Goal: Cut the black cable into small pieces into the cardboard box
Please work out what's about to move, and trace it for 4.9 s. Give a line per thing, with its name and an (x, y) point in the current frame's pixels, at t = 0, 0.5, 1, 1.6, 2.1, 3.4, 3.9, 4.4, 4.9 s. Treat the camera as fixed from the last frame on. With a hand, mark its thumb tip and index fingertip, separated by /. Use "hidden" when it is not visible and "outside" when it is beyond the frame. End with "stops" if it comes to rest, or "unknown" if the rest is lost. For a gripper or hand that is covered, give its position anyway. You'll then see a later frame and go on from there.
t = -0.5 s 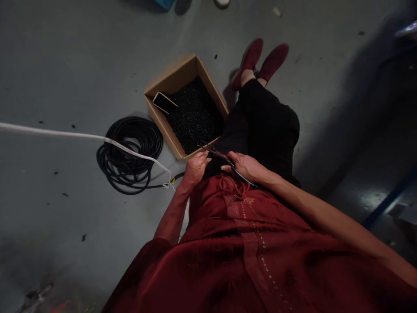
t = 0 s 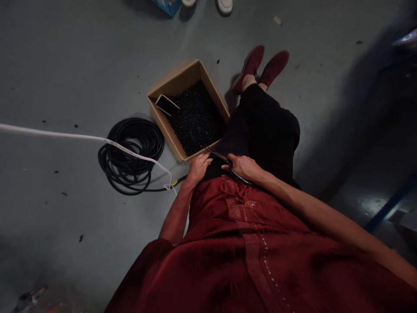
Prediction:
large metal scissors: (229, 165) (227, 161) (237, 163) (233, 163) (230, 164) (230, 166) (227, 165) (228, 163) (239, 161)
left hand: (211, 159)/(213, 153) (210, 159)/(213, 155) (204, 155)/(205, 148) (206, 154)/(208, 152) unknown

